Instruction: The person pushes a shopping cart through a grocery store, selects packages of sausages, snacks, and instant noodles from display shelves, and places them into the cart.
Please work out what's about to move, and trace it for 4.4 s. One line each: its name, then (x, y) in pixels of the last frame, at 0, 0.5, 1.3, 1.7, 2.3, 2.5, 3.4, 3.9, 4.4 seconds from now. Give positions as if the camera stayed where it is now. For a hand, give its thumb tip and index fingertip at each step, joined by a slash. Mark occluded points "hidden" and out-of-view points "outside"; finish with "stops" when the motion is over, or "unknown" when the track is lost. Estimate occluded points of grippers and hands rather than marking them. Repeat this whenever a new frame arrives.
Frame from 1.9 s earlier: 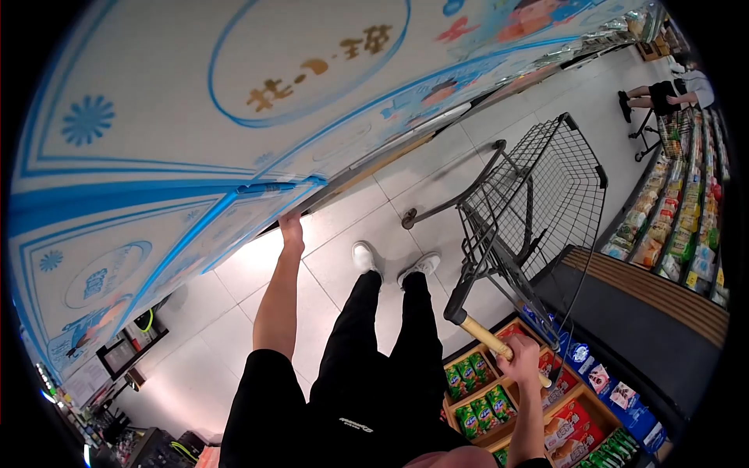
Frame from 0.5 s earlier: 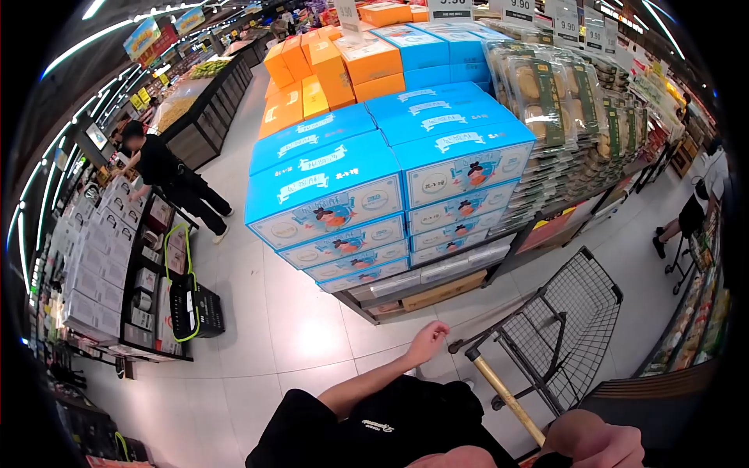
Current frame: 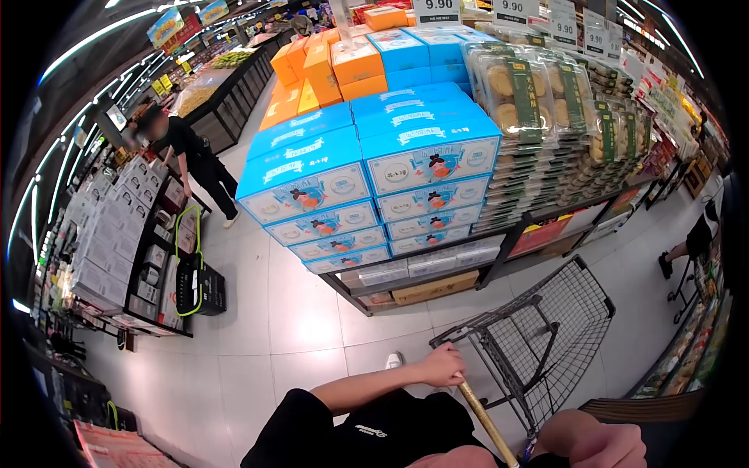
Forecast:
metal shopping cart: (535, 345) (448, 351) (358, 438) outside outside outside outside outside outside
left hand: (461, 379)/(455, 376) (442, 388)/(443, 381) (395, 392)/(395, 386) (366, 406)/(366, 400) (326, 396)/(327, 390) (316, 394)/(317, 388) (278, 402)/(279, 399) (254, 442)/(254, 440) (242, 460)/(241, 458)
right hand: outside (500, 393)/(503, 392) (458, 447)/(450, 459) (427, 463)/(429, 465) outside outside outside outside outside

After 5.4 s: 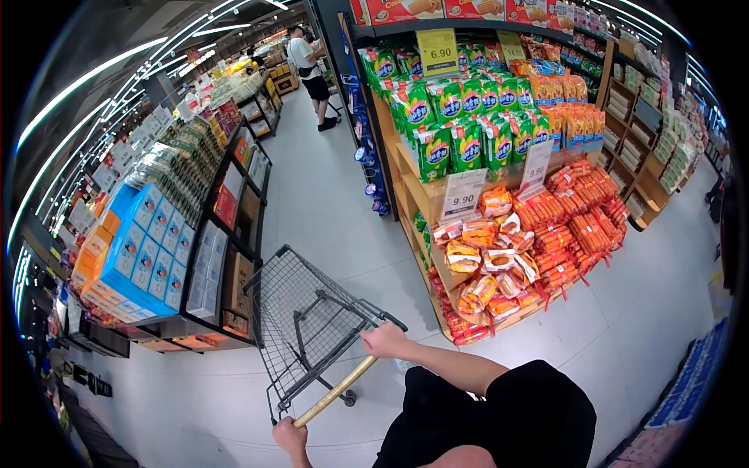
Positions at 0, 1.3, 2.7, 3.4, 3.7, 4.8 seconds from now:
metal shopping cart: (310, 328) (414, 400) (584, 403) (634, 349) (646, 331) (658, 279)
left hand: (298, 424)/(296, 426) outside (624, 424)/(627, 423) (659, 367)/(663, 365) (667, 351)/(670, 349) (669, 255)/(664, 261)
right hand: (366, 342)/(370, 340) (513, 409)/(508, 407) (618, 338)/(612, 341) (640, 295)/(636, 297) (646, 283)/(643, 285) (661, 249)/(658, 251)

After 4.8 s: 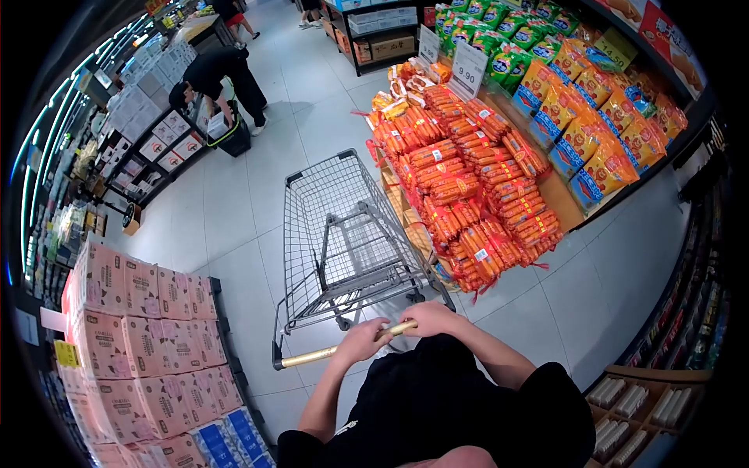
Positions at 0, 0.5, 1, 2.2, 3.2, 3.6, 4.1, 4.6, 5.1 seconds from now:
red net bundle of sausages: (534, 227) (534, 227) (531, 232) (464, 277) (447, 269) (452, 272) (452, 278) (467, 291) (486, 307)
left hand: (391, 339)/(385, 325) (445, 316)/(436, 307) (451, 312)/(442, 302) (501, 283)/(471, 249) (470, 258)/(454, 241) (474, 261)/(456, 244) (461, 268)/(447, 254) (495, 291)/(456, 244) (524, 315)/(509, 291)
right hand: (410, 329)/(412, 322) (511, 249)/(512, 246) (543, 237)/(539, 217) (475, 300)/(477, 248) (476, 309)/(460, 267) (483, 308)/(464, 268) (486, 306)/(467, 273) (507, 282)/(461, 300) (485, 263)/(451, 281)

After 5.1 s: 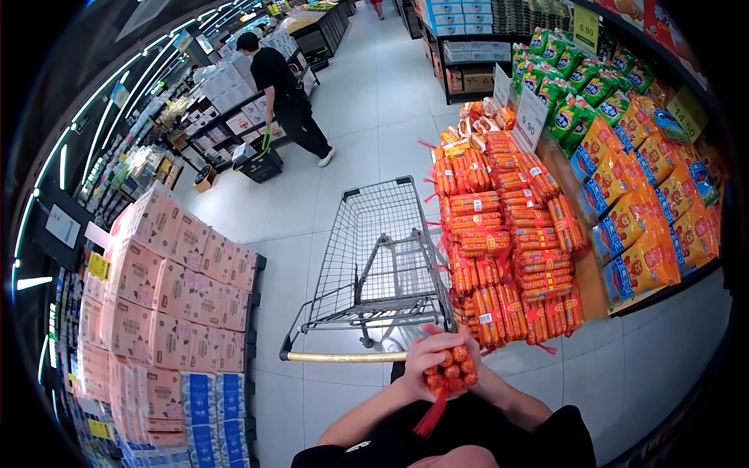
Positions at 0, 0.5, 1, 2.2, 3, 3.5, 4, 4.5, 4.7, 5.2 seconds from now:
metal shopping cart: (377, 263) (377, 263) (377, 263) (377, 263) (377, 263) (381, 277) (385, 280) (381, 272) stops
red net bundle of sausages: (449, 366) (420, 348) (380, 315) (385, 294) stops
orange and blue sausage bag: (639, 269) (639, 269) (639, 269) (639, 269) (639, 269) (639, 269) (639, 269) (642, 245) (650, 282) (382, 423)
left hand: (468, 388)/(447, 356) (397, 370)/(397, 346) (337, 302)/(346, 299) (373, 288)/(370, 291) (347, 278)/(350, 281) (331, 355)/(322, 356) (330, 362)/(324, 365) (326, 359)/(325, 359) (330, 363)/(332, 362) (379, 451)/(375, 417)
right hand: (467, 324)/(427, 329) (452, 309)/(426, 316) (409, 291)/(391, 297) (388, 285)/(397, 283) (390, 279)/(394, 278) (394, 363)/(399, 353) (664, 273)/(671, 270) (666, 250)/(668, 255) (682, 272)/(684, 286) (382, 435)/(389, 435)

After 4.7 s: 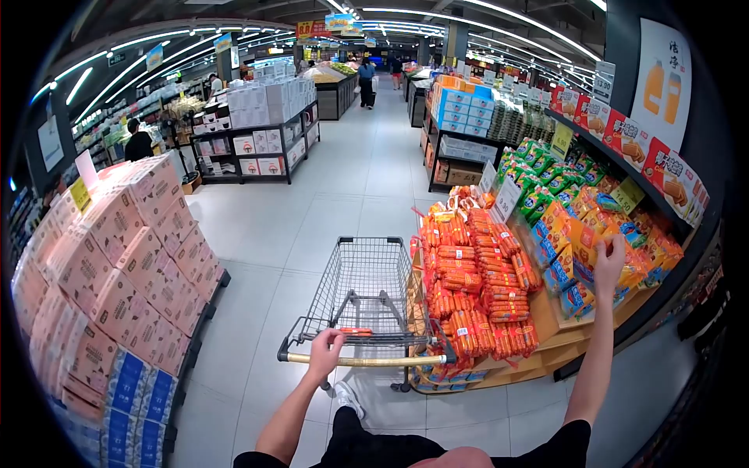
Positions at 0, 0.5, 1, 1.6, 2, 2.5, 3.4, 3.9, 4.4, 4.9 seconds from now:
orange and blue sausage bag: (585, 253) (412, 368) (376, 378) (395, 388) (399, 394) (371, 301) (374, 308) (361, 317) (356, 321) (356, 310)
left hand: (342, 337)/(342, 338) (407, 400)/(399, 369) (348, 390)/(369, 390) (372, 393)/(384, 390) (390, 397)/(383, 378) (361, 305)/(366, 288) (355, 308)/(348, 311) (351, 312)/(345, 317) (347, 321)/(337, 322) (354, 301)/(352, 302)
right hand: (603, 242)/(606, 248) (441, 339)/(447, 339) (386, 391)/(386, 374) (399, 401)/(397, 388) (392, 406)/(394, 384) (378, 301)/(377, 281) (379, 303)/(378, 307) (366, 309)/(371, 311) (358, 321)/(369, 321) (370, 302)/(372, 302)

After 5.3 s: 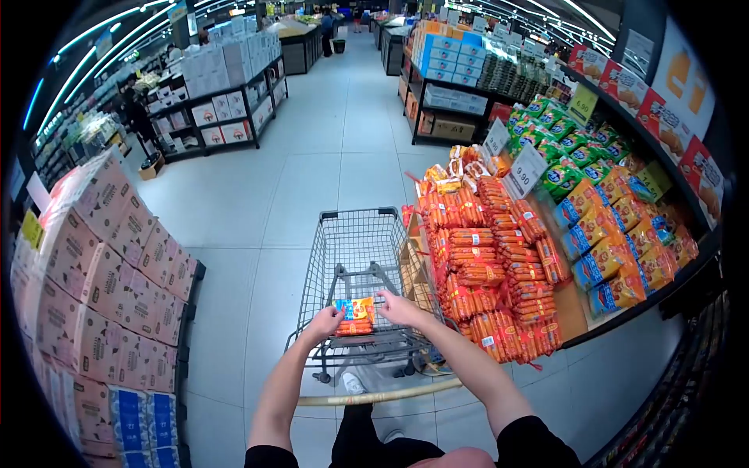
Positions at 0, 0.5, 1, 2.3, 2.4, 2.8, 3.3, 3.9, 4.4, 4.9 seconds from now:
metal shopping cart: (363, 287) (367, 298) (345, 279) (342, 190) (341, 184) (345, 165) (350, 148) (366, 134) (382, 130) (395, 123)
left hand: (343, 316)/(339, 319) (340, 408)/(321, 399) (304, 370)/(300, 367) (297, 229)/(294, 229) (299, 220)/(295, 219) (300, 187)/(297, 186) (306, 159)/(303, 158) (320, 132)/(318, 131) (334, 120)/(332, 120) (350, 112)/(348, 111)
right hand: (379, 310)/(378, 301) (417, 382)/(426, 385) (398, 347)/(410, 351) (370, 215)/(379, 225) (367, 205)/(377, 216) (362, 176)/(370, 188) (360, 150)/(367, 162) (365, 131)/(370, 143) (373, 123)/(376, 134) (387, 115)/(390, 126)

